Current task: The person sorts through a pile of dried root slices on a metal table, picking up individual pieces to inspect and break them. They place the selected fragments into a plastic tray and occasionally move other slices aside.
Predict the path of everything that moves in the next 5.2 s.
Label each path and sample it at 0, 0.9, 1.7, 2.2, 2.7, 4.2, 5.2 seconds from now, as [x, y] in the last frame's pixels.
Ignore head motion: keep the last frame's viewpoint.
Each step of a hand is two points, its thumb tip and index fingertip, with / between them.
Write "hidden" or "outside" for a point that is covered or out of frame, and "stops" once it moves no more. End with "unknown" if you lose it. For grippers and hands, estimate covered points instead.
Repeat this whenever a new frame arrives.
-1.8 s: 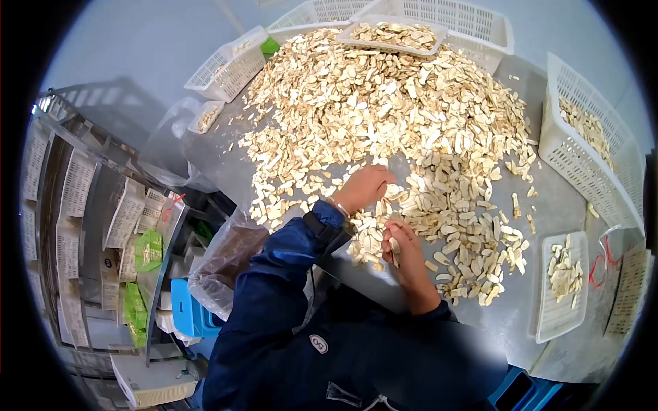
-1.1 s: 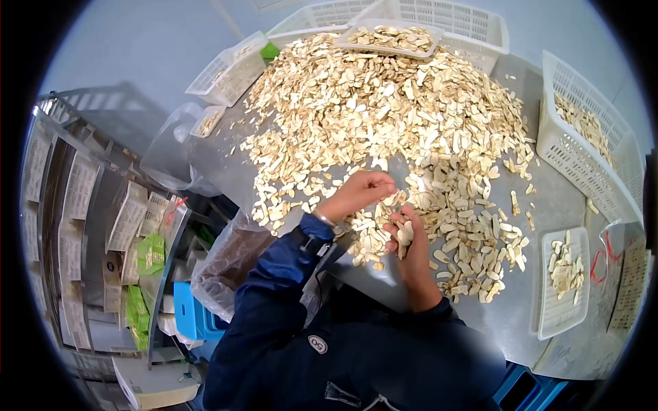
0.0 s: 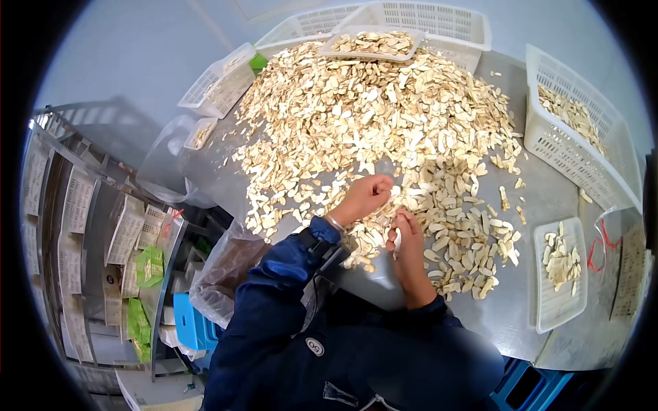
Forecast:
handful of dried root slices: [397, 239] [391, 244] [397, 227] [390, 230] [394, 237] [375, 254] [377, 256]
left hand: [390, 192]/[391, 187] [383, 195]/[383, 192] [386, 217]/[387, 208] [374, 229]/[379, 219] [350, 219]/[351, 215] [334, 189]/[333, 182] [336, 196]/[335, 192]
right hand: [400, 217]/[396, 212] [389, 223]/[385, 217] [391, 219]/[393, 214] [380, 227]/[379, 224] [401, 218]/[392, 225] [371, 230]/[364, 236] [367, 233]/[363, 232]

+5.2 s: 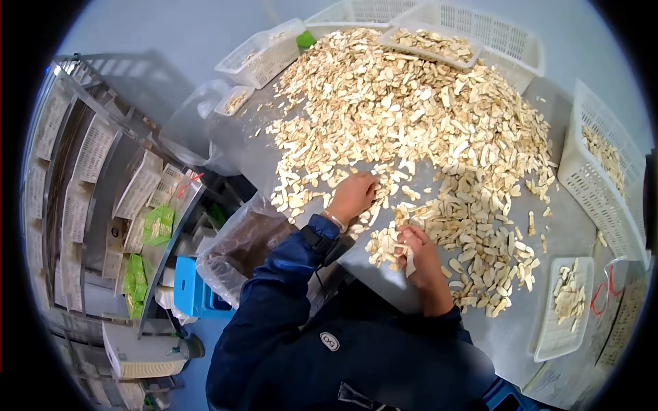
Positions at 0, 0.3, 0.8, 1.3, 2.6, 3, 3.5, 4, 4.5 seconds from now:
handful of dried root slices: [408, 257] [406, 257] [404, 259] [408, 253] [410, 252] [409, 252] [407, 253] [406, 253] [428, 247]
left hand: [375, 188]/[375, 184] [401, 101]/[398, 103] [377, 138]/[374, 138] [404, 111]/[403, 112] [354, 189]/[361, 181] [323, 190]/[325, 185] [330, 211]/[331, 203] [330, 220]/[327, 213] [376, 249]/[377, 235]
right hand: [404, 233]/[398, 230] [395, 240]/[392, 232] [392, 246]/[387, 240] [397, 239]/[392, 233] [401, 237]/[398, 230] [402, 234]/[400, 229] [402, 233]/[400, 229] [402, 234]/[399, 230] [429, 225]/[427, 219]

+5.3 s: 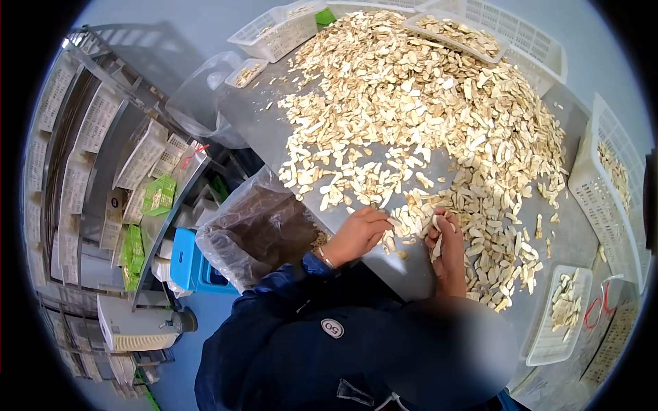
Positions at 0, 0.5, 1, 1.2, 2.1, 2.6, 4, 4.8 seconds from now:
handful of dried root slices: [437, 238] [434, 240] [423, 239] [434, 236] [434, 238] [425, 239] hidden hidden
left hand: [382, 232]/[390, 227] [383, 237]/[386, 229] [405, 215]/[406, 210] [405, 233]/[415, 218] [374, 202]/[377, 194] [402, 213]/[405, 209] [381, 220]/[383, 217] [389, 232]/[395, 223]
right hand: [439, 217]/[437, 212] [435, 217]/[432, 214] [432, 215]/[415, 217] [441, 215]/[431, 215] [440, 214]/[431, 213] [429, 217]/[418, 215] [484, 211]/[479, 204] [429, 240]/[427, 223]

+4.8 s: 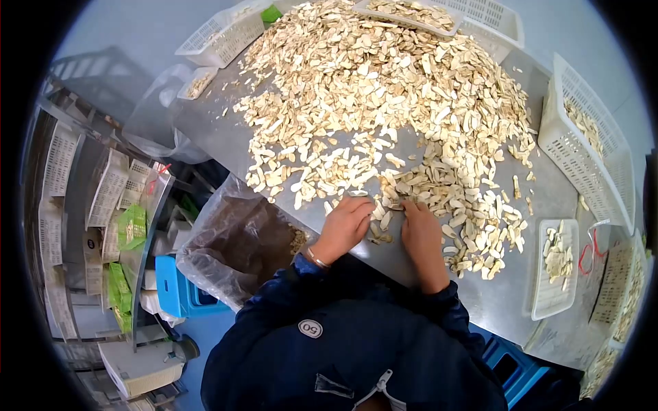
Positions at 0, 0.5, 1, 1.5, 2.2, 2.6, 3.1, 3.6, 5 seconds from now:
left hand: [370, 218]/[375, 208] [364, 209]/[364, 199] [368, 204]/[371, 192] [359, 190]/[364, 185] [407, 184]/[406, 169] [407, 183]/[408, 169] [389, 183]/[388, 178] [385, 185]/[385, 178] [397, 186]/[410, 195]
right hand: [411, 219]/[406, 202] [410, 214]/[409, 206] [398, 210]/[397, 205] [433, 192]/[426, 184] [427, 195]/[422, 193] [448, 192]/[444, 182] [434, 194]/[430, 184] [443, 191]/[436, 185] [420, 198]/[415, 195]

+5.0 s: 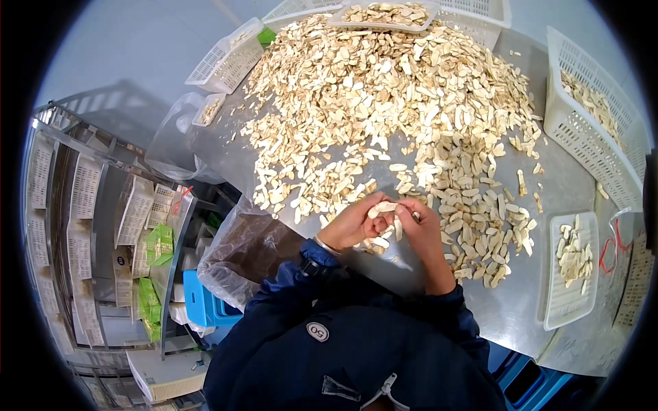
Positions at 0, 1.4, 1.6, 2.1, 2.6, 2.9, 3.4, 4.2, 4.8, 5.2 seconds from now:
long pale root slice: [382, 209] [390, 209] [388, 207] [386, 205] [411, 199] [426, 189] hidden hidden hidden hidden
left hand: [379, 196]/[393, 204] [378, 206]/[384, 212] [376, 204]/[383, 206] [378, 206]/[383, 201] [381, 202]/[386, 198] [401, 209]/[402, 200] [392, 202]/[394, 198] [413, 203]/[414, 192] [393, 208]/[395, 197] [402, 211]/[406, 207]
right hand: [402, 206]/[398, 204] [402, 210]/[396, 206] [399, 211]/[396, 205] [400, 210]/[401, 202] [419, 200]/[416, 194] [440, 191]/[435, 187] [411, 203]/[410, 198] [449, 189]/[446, 187] [473, 194]/[461, 192] [472, 194]/[461, 192]

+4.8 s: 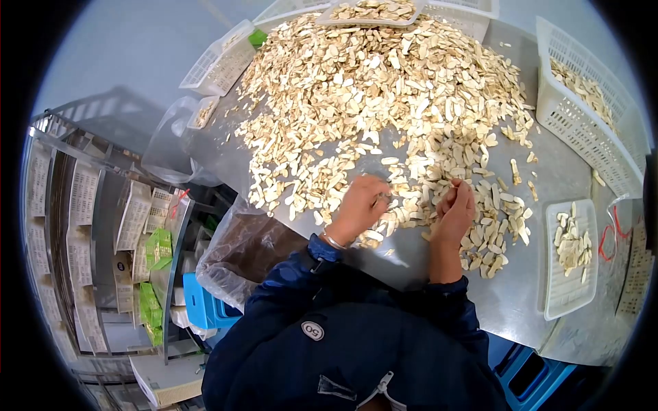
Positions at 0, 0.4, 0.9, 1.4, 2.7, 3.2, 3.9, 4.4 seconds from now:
small pale root slice: hidden hidden hidden [411, 198] [435, 184] [441, 191] [428, 193] [420, 195]
left hand: [385, 200]/[387, 189] [394, 203]/[398, 199] [409, 200]/[409, 195] [412, 202]/[412, 195] [417, 192]/[423, 187] [414, 201]/[416, 193] [383, 219]/[386, 209] [371, 209]/[371, 203]
right hand: [465, 183]/[453, 181] [464, 183]/[453, 182] [466, 184]/[456, 182] [463, 183]/[452, 182] [437, 185]/[434, 176] [445, 182]/[442, 175] [426, 188]/[423, 182] [420, 196]/[416, 181]

